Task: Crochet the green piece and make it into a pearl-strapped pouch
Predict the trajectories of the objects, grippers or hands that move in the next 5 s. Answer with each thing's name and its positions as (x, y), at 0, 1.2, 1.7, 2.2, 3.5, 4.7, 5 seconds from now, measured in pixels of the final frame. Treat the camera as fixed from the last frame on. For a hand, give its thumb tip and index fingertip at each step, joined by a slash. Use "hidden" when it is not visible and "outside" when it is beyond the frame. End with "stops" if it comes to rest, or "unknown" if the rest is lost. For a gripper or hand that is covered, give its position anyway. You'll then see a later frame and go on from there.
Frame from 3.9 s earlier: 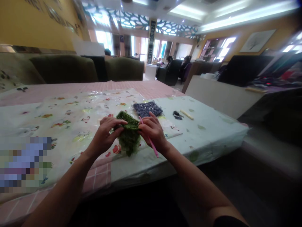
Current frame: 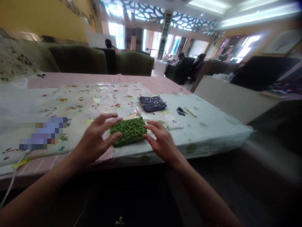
green crocheted piece: (128, 131) (125, 159) (126, 161) (120, 166) (122, 158) (127, 132) (127, 132)
right hand: (144, 135)/(144, 126) (142, 163)/(142, 163) (149, 162)/(148, 169) (152, 158)/(151, 167) (139, 146)/(140, 140) (139, 119)/(138, 115) (134, 139)/(134, 125)

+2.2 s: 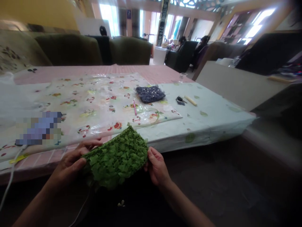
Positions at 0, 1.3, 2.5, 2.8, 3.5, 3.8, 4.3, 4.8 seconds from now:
green crocheted piece: (117, 158) (119, 151) (124, 125) (123, 125) (124, 126) (124, 126) (125, 122) (122, 115)
left hand: (87, 156)/(93, 160) (94, 145)/(95, 148) (106, 114)/(105, 114) (115, 132)/(113, 117) (113, 143)/(116, 131) (110, 141)/(115, 133) (109, 135)/(113, 126) (105, 107)/(108, 109)
right hand: (148, 149)/(147, 158) (133, 138)/(135, 132) (134, 111)/(134, 107) (130, 132)/(130, 118) (137, 143)/(136, 134) (137, 138)/(135, 132) (142, 128)/(135, 127) (143, 102)/(140, 102)

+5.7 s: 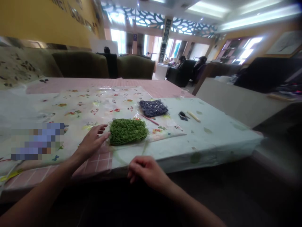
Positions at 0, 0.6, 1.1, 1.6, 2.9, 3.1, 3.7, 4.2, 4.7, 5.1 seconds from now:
green crocheted piece: (128, 131) (131, 132) (129, 134) (129, 135) (121, 132) (123, 133) (123, 136) (123, 133) (124, 135) (125, 130)
left hand: (110, 131)/(108, 125) (124, 137)/(124, 124) (126, 139)/(125, 125) (117, 123)/(114, 126) (113, 125)/(106, 129) (113, 125)/(106, 129) (114, 127)/(106, 131) (119, 132)/(120, 121) (116, 133)/(113, 121) (114, 128)/(110, 133)
right hand: (128, 162)/(130, 170) (141, 150)/(140, 147) (134, 139)/(136, 127) (141, 127)/(142, 120) (131, 130)/(132, 131) (131, 119)/(130, 116) (128, 124)/(132, 124) (128, 141)/(127, 139) (134, 129)/(133, 122) (139, 124)/(138, 118)

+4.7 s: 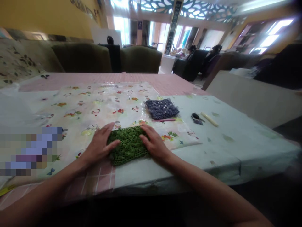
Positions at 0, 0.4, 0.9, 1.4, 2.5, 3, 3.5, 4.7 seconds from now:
green crocheted piece: (128, 144) (129, 140) (149, 104) (160, 108) (159, 112) stops
left hand: (120, 142)/(116, 126) (116, 137)/(113, 141) (138, 102)/(133, 99) (157, 115)/(160, 109) unknown
right hand: (140, 137)/(139, 128) (146, 131)/(145, 122) (165, 100)/(165, 93) (176, 105)/(176, 101) (119, 156)/(116, 145) (136, 150)/(135, 149) (120, 114)/(120, 111) (115, 142)/(113, 139)

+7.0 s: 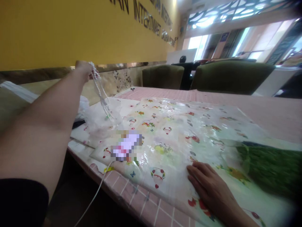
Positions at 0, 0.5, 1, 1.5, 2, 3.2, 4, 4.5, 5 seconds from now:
white pearl strand: hidden (116, 119) (116, 119) (117, 120) (115, 116) (105, 84) (115, 89) (106, 87) (97, 85)
sheer white ribbon: hidden hidden hidden hidden hidden hidden (129, 106) (152, 118) (149, 105)
right hand: (191, 176)/(187, 170) (193, 182)/(188, 172) (194, 182)/(190, 172) (192, 177)/(187, 170) (192, 175)/(187, 170) (160, 132)/(158, 129) (132, 110)/(133, 113) (152, 114)/(155, 114) (162, 101)/(160, 103)

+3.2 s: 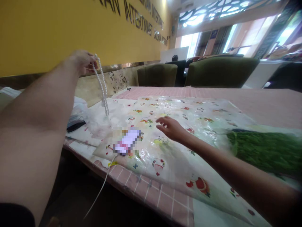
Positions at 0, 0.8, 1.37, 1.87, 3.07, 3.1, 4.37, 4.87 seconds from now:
white pearl strand: (102, 85) (112, 90) (103, 88) (95, 86) (160, 125) (162, 126) (191, 141) (192, 141)
sheer white ribbon: hidden (127, 105) (150, 115) (146, 103) (169, 71) (173, 71) outside hidden
left hand: (99, 57)/(99, 59) (99, 50)/(101, 52) unknown
right hand: (157, 125)/(156, 123) (131, 109)/(131, 111) (150, 111)/(152, 111) (158, 98)/(156, 99) (171, 16)/(167, 20) (177, 14)/(173, 20) unknown

